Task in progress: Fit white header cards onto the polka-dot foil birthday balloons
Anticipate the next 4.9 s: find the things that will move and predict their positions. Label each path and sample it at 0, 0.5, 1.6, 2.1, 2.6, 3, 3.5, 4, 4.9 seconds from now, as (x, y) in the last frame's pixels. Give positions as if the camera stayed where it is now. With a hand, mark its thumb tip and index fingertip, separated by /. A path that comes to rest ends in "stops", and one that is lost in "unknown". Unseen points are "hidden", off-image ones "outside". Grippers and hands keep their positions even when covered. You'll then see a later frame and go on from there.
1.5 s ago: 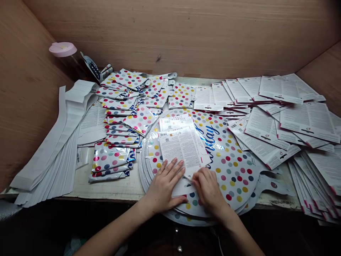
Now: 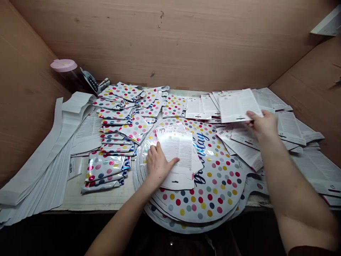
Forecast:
white printed card sleeve: (239, 106) (255, 100) stops
white printed card sleeve: (177, 158) (165, 153) (112, 168) (112, 162) (111, 156) (114, 160) (137, 162) (188, 186) (174, 168)
folded polka-dot foil balloon: (174, 106) (174, 106) (174, 106) (173, 104) (161, 177) (168, 176) (167, 191) hidden hidden
left hand: (176, 157)/(160, 144) (158, 160)/(153, 154) unknown
right hand: (250, 107)/(246, 112) (192, 172)/(183, 167) (160, 160)/(159, 183) (174, 113)/(166, 106) (178, 173)/(161, 164) (178, 177)/(166, 163) (171, 198)/(159, 174) unknown

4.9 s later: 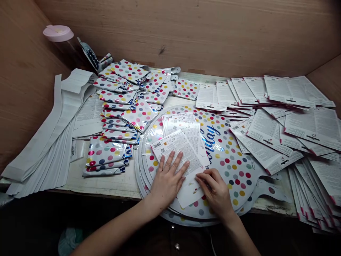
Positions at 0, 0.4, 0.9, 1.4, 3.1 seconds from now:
white printed card sleeve: (186, 128) (186, 128) (186, 128) (186, 128) (180, 150)
right hand: (200, 177)/(197, 175) (200, 176)/(197, 175) (202, 177)/(199, 176) (203, 187)/(202, 191) outside/(312, 105)

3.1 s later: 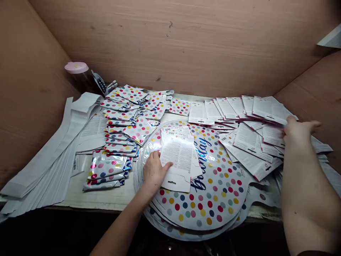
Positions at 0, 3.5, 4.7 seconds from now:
right hand: (285, 104)/(274, 120) (168, 202)/(158, 180) (187, 170)/(184, 172)

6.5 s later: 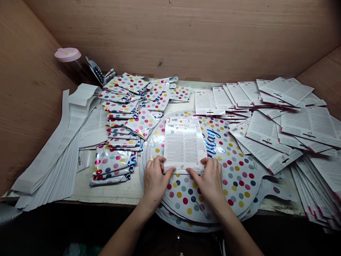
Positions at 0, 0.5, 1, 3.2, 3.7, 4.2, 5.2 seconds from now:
white printed card sleeve: (183, 149) (187, 145) (293, 90) (301, 92) stops
white printed card sleeve: (183, 122) (183, 132) (183, 143) hidden hidden (173, 173) (184, 162)
folded polka-dot foil balloon: (181, 94) (181, 94) (181, 94) (175, 164) (179, 165) hidden hidden
left hand: (172, 166)/(165, 162) (175, 157)/(161, 140) (172, 147)/(166, 147) unknown
right hand: (189, 166)/(201, 163) (217, 151)/(220, 150) (300, 88)/(285, 95) (195, 183)/(175, 173) (170, 187)/(163, 181) (175, 182)/(165, 168) (195, 178)/(194, 182)

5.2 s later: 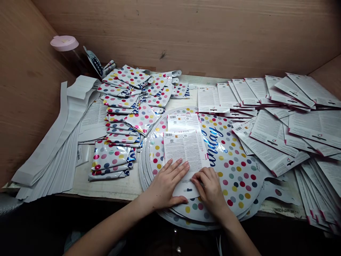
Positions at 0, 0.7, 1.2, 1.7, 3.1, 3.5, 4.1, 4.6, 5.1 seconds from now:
white printed card sleeve: (185, 160) (184, 159) (186, 174) (185, 169) (204, 98) stops
white printed card sleeve: (184, 123) (184, 123) (184, 123) (184, 123) (167, 163) (104, 162) (99, 162) (116, 155) (124, 155)
white printed card sleeve: hidden hidden hidden hidden (158, 122) (163, 140) (173, 175) (185, 217) (185, 217)
folded polka-dot foil balloon: (181, 90) (181, 90) (181, 90) (181, 90) (181, 90) (181, 90) (181, 94) (172, 184) (179, 181)
left hand: (189, 203)/(191, 167) (189, 207)/(192, 168) (178, 222)/(187, 205) (172, 189)/(165, 193) (166, 202)/(165, 173) (145, 169)/(133, 133) (81, 173)/(110, 139) (105, 162)/(142, 140) (120, 156)/(140, 139)
right hand: (195, 177)/(194, 181) (198, 182)/(195, 186) (197, 217)/(190, 207) (192, 195)/(203, 192) (185, 172)/(181, 164) (170, 144)/(164, 169) (183, 105)/(179, 109) (187, 200)/(169, 186) (183, 184)/(178, 165)

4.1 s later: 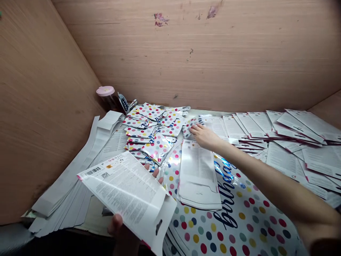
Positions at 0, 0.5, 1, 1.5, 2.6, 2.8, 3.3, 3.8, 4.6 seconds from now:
white printed card sleeve: (131, 197) (144, 191) (151, 191) (157, 192) (202, 201) (211, 208) (203, 199) (205, 197) (204, 201)
white printed card sleeve: (198, 216) outside stops
folded polka-dot foil balloon: (193, 127) (199, 228) (206, 226) (199, 220) hidden hidden hidden hidden hidden
left hand: (115, 208)/(134, 170) (132, 196)/(162, 172) (145, 190)/(160, 171) (151, 189)/(163, 170) (191, 196)/(188, 181) (186, 186)/(175, 168) (221, 254)/(216, 210) (214, 229)/(208, 196) (214, 227)/(210, 196)
right hand: (195, 136)/(192, 140) (214, 249)/(196, 230) (208, 227)/(201, 204) (206, 240)/(190, 219) (192, 230)/(186, 220) outside/(199, 246) (227, 216)/(223, 211) (229, 228)/(221, 217) (224, 209)/(222, 212)

